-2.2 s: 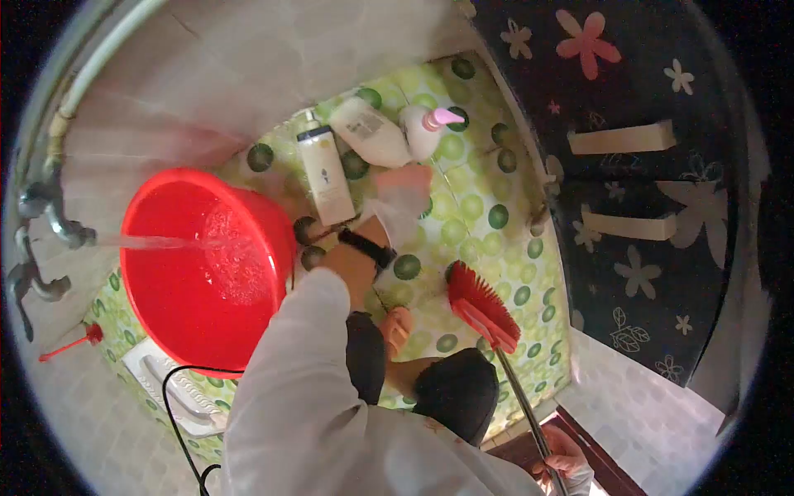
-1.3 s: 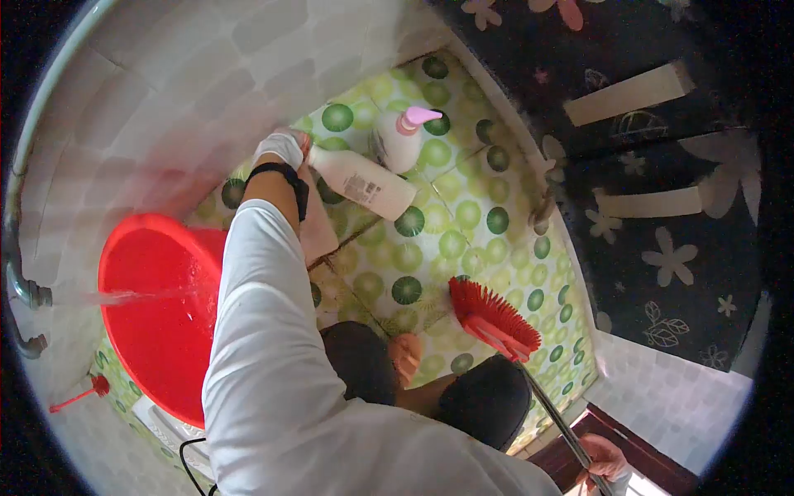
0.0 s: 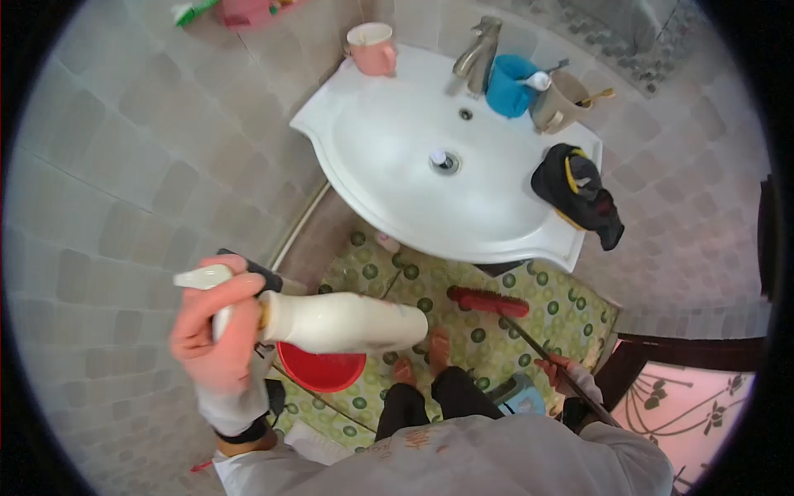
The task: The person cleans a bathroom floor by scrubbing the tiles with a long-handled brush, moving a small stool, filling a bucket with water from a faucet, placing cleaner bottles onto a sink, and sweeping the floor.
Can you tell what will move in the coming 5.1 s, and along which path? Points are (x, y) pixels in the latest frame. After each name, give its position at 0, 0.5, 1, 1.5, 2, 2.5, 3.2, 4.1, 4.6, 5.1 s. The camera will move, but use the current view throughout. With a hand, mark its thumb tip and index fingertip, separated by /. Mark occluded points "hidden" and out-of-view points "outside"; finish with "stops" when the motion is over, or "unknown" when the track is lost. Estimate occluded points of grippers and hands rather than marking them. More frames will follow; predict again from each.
long-handled red scrub brush: (533, 345) (539, 349) (535, 344) (511, 337) (484, 328) (509, 336) (505, 369) (462, 374) (512, 358) (518, 369)
cream pump bottle with dark shoulder: (254, 275) (429, 84) (400, 174) (394, 183) stops
white pump bottle with gold collar: (341, 322) (486, 163) (449, 205) stops
white bottle with pink pump: (387, 242) (387, 242) (387, 242) (387, 242) (381, 239) (352, 260) (347, 134) hidden hidden hidden
left hand: (248, 300)/(249, 284) (413, 78)/(426, 51) (387, 248)/(387, 219) (394, 277)/(387, 272) (389, 232)/(381, 228) (330, 255)/(324, 251) (309, 141)/(304, 135) (326, 471)/(318, 462) (343, 492)/(339, 485) (325, 476)/(324, 471)
right hand: (557, 350)/(544, 357) (562, 352)/(545, 357) (560, 350)/(545, 359) (539, 341)/(531, 339) (513, 344)/(514, 341) (543, 346)/(531, 352) (533, 407)/(533, 409) (484, 399)/(483, 394) (530, 376)/(527, 373) (544, 404)/(542, 404)

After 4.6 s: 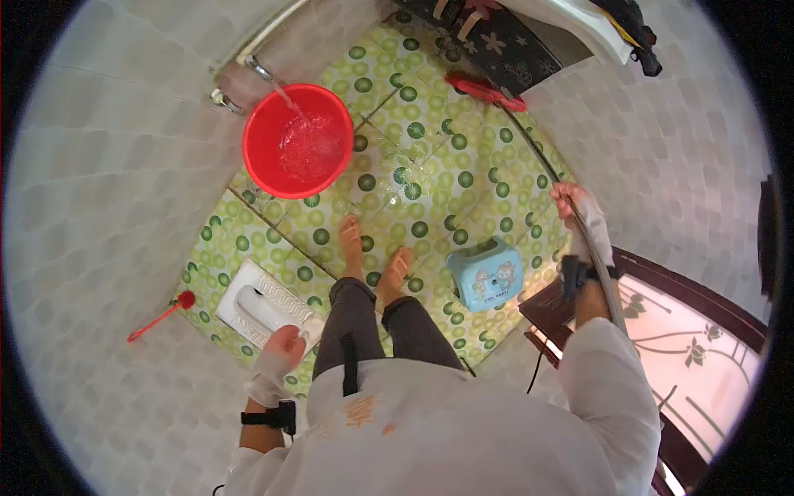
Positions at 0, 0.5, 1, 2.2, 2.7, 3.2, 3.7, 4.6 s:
long-handled red scrub brush: (543, 161) (547, 178) (466, 185) (423, 68) (451, 85) (461, 99) (466, 140) (411, 63)
left hand: (302, 336)/(297, 327) (280, 306)/(280, 299) (288, 276)/(290, 272) (277, 294)/(280, 293) (274, 293)/(277, 292) (267, 283)/(271, 283) (265, 281)/(269, 280) (257, 293)/(260, 294)
right hand: (562, 187)/(556, 186) (575, 225)/(573, 225) (518, 243)/(512, 238) (459, 75)/(458, 84) (483, 102)/(481, 111) (501, 118)/(494, 129) (516, 175)/(509, 172) (435, 76)/(430, 86)

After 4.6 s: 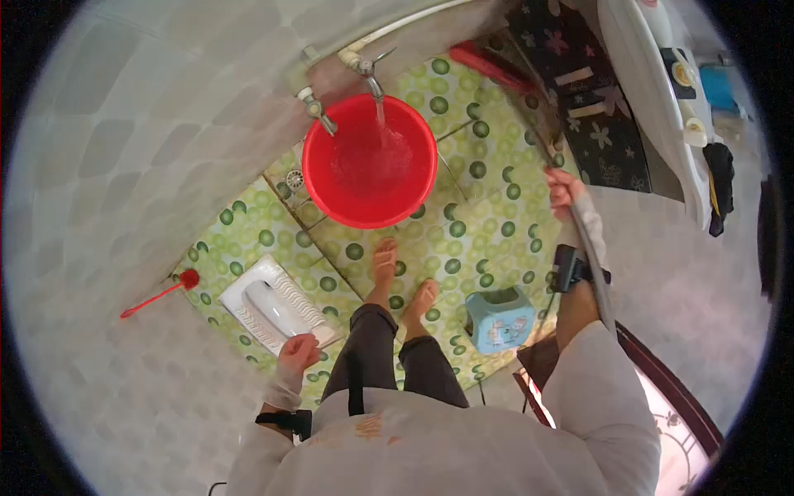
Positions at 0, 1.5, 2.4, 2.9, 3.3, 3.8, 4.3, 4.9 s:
long-handled red scrub brush: (541, 146) (547, 321) (568, 369) (537, 379) (556, 369) (478, 401) (523, 382) (467, 422)
left hand: (310, 337)/(311, 337) (320, 331)/(321, 327) (382, 400)/(381, 397) (381, 413)/(379, 411) (360, 435)/(361, 435) (321, 448)/(321, 452) (307, 448)/(309, 448) (303, 449)/(304, 446)
right hand: (561, 174)/(550, 179) (563, 373)/(561, 361) (571, 403)/(571, 392) (541, 401)/(539, 389) (564, 395)/(564, 380) (495, 421)/(495, 404) (524, 399)/(522, 393) (483, 452)/(484, 436)

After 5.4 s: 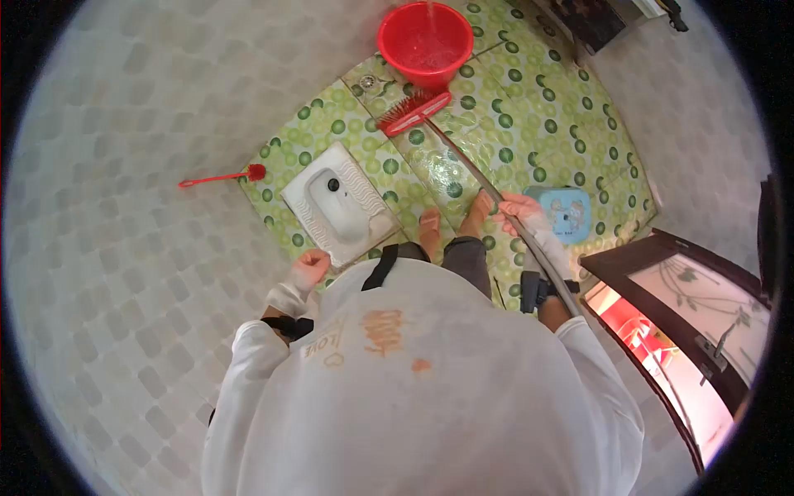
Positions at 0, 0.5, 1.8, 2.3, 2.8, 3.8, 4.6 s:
long-handled red scrub brush: (479, 176) (481, 168) outside (534, 4) (521, 46) (414, 76) (274, 11)
dark wooden door with frosted glass: (701, 304) (701, 304) (729, 320) (728, 304) (730, 234) hidden (736, 166)
left hand: (329, 252)/(329, 260) (334, 283)/(334, 287) (581, 36)/(570, 46) (568, 24)/(563, 38) (527, 13)/(527, 43) (376, 37)/(405, 62) outside/(255, 4)
right hand: (508, 204)/(501, 198) (503, 187)/(498, 185) (722, 368)/(714, 397) (742, 330)/(739, 345) unknown

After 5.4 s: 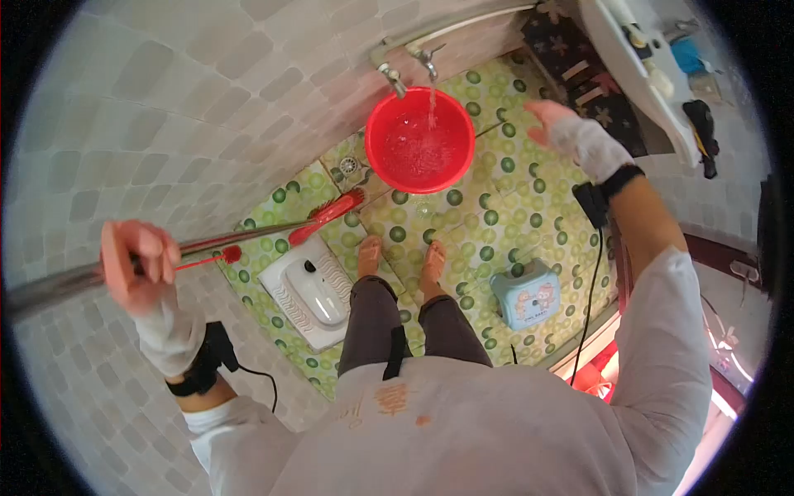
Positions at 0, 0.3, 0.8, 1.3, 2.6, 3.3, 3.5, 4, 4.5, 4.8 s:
long-handled red scrub brush: (198, 246) (212, 220) (193, 205) (247, 249) (351, 288) (376, 330) (360, 316) (350, 311) (356, 328) (337, 318)
red plastic bucket: (419, 140) (419, 140) (419, 140) (419, 142) (495, 365) (489, 407) (487, 407) (485, 407) (485, 413) (479, 410)
left hand: (106, 224)/(139, 255) (111, 217)/(129, 247) (106, 195)/(120, 220) (383, 234)/(384, 233) (257, 262)/(256, 278) (369, 364)/(353, 368) (344, 332)/(354, 335) (320, 315)/(336, 311) (330, 334)/(337, 338) (289, 321)/(303, 312)
right hand: (534, 127)/(530, 102) (438, 52)/(433, 26) (422, 97)/(443, 80) (405, 185)/(406, 187) (471, 388)/(468, 385) (484, 413)/(481, 412) (490, 410)/(488, 411) (485, 409)/(483, 409) (472, 421)/(469, 419) (465, 422)/(464, 420)

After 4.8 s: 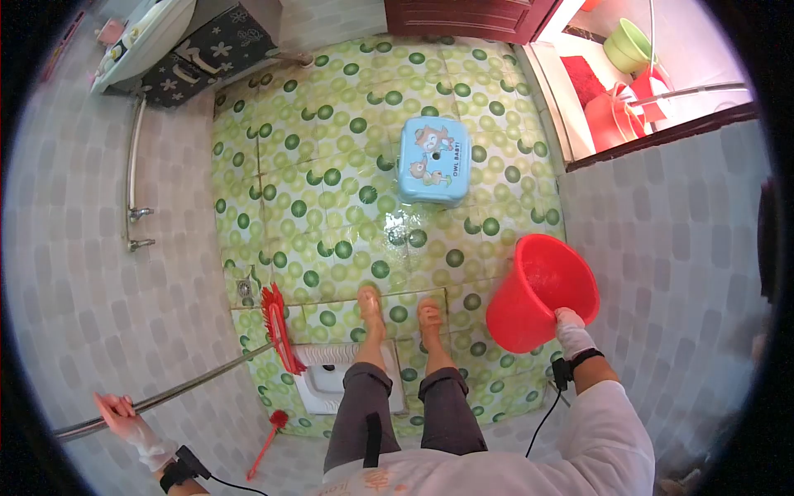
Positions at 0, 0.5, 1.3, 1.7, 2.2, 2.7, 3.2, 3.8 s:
long-handled red scrub brush: (174, 393) (182, 391) (175, 389) (178, 388) (167, 394) (160, 407) (157, 416) (170, 401)
red plastic bucket: (542, 291) (525, 272) (524, 282) (527, 289) (508, 298) (499, 301) (498, 288) (515, 260)
left hand: (98, 397)/(102, 391) (102, 403)/(114, 409) (96, 396)/(113, 406) (98, 396)/(112, 404) (97, 395)/(114, 406) (83, 425)/(99, 434) unknown
right hand: (558, 314)/(557, 313) (545, 246)/(544, 253) (540, 288)/(540, 286) (540, 318)/(541, 317) (523, 331)/(525, 312) (522, 332)/(527, 327) (531, 312)/(538, 301) (521, 284)/(530, 283)

